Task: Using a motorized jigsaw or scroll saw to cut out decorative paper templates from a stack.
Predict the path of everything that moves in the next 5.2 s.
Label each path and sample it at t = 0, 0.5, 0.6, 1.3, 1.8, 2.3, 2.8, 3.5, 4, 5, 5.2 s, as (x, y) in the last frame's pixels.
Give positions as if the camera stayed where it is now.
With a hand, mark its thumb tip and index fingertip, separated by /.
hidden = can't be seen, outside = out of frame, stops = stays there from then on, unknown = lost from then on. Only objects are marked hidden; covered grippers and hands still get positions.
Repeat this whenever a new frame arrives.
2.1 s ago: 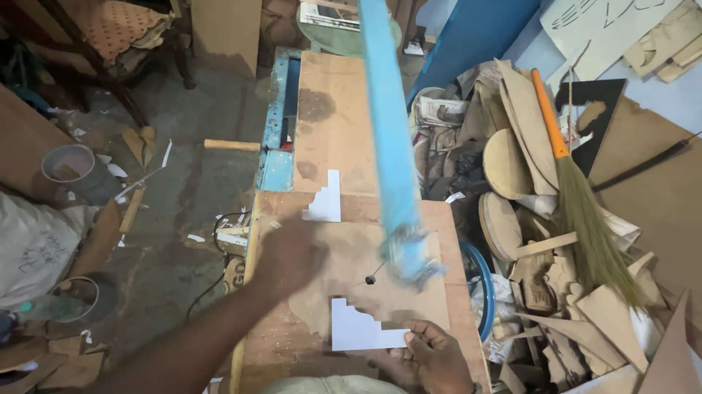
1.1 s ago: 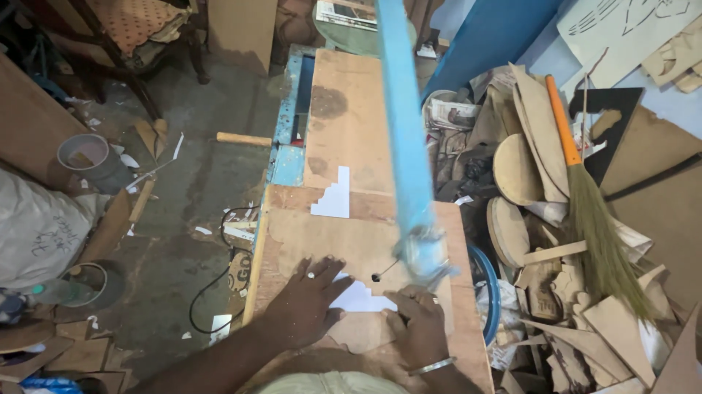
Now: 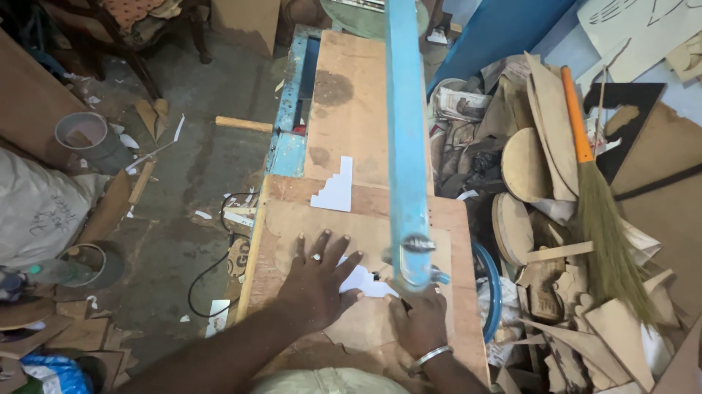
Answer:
white stepped paper template stack: (361, 280) (364, 281) (364, 281) (365, 280) (366, 278) (366, 279) (365, 278) (367, 278) (356, 303) (353, 255) (365, 257)
left hand: (358, 297)/(357, 254) (359, 296)/(359, 253) (360, 295)/(360, 253) (364, 291)/(366, 251) (364, 290)/(366, 251) (364, 290)/(367, 252) (364, 292)/(367, 253) (365, 291)/(367, 252) (336, 327)/(347, 289) (346, 263)/(348, 229) (358, 264)/(366, 230)
right hand: (388, 301)/(387, 281) (388, 298)/(388, 282) (388, 298)/(388, 283) (387, 299)/(387, 283) (388, 298)/(389, 282) (388, 297)/(388, 282) (388, 298)/(388, 283) (389, 297)/(388, 281) (388, 313)/(385, 292) (408, 287)/(414, 281) (404, 283)/(408, 272)

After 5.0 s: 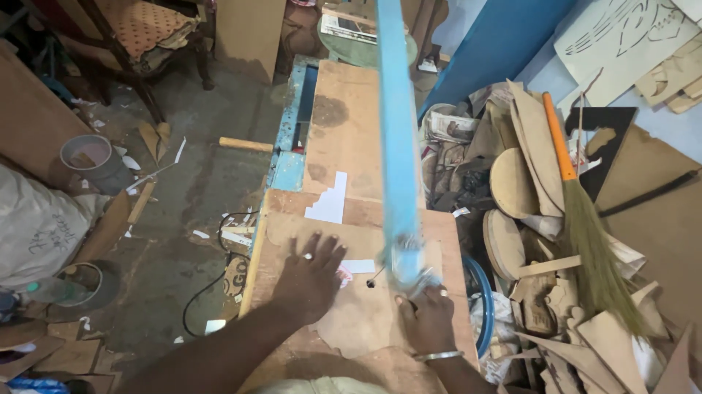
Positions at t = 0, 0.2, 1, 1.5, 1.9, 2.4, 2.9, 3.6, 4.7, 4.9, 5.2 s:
white stepped paper template stack: (346, 270) (358, 272) (367, 284) (367, 281) (367, 277) (366, 275) (368, 274) stops
left hand: (338, 278)/(341, 245) (350, 279)/(359, 247) (359, 285)/(371, 255) (359, 277)/(373, 250) (359, 276)/(373, 249) (361, 272)/(373, 245) (360, 271)/(373, 243) (362, 266)/(376, 241) (366, 261)/(376, 235) stops
right hand: (400, 302)/(406, 297) (396, 298)/(399, 288) (387, 295)/(389, 277) (387, 289)/(390, 272) (384, 287)/(387, 268) (384, 283)/(388, 268) (387, 283)/(388, 272) (388, 284)/(389, 267) stops

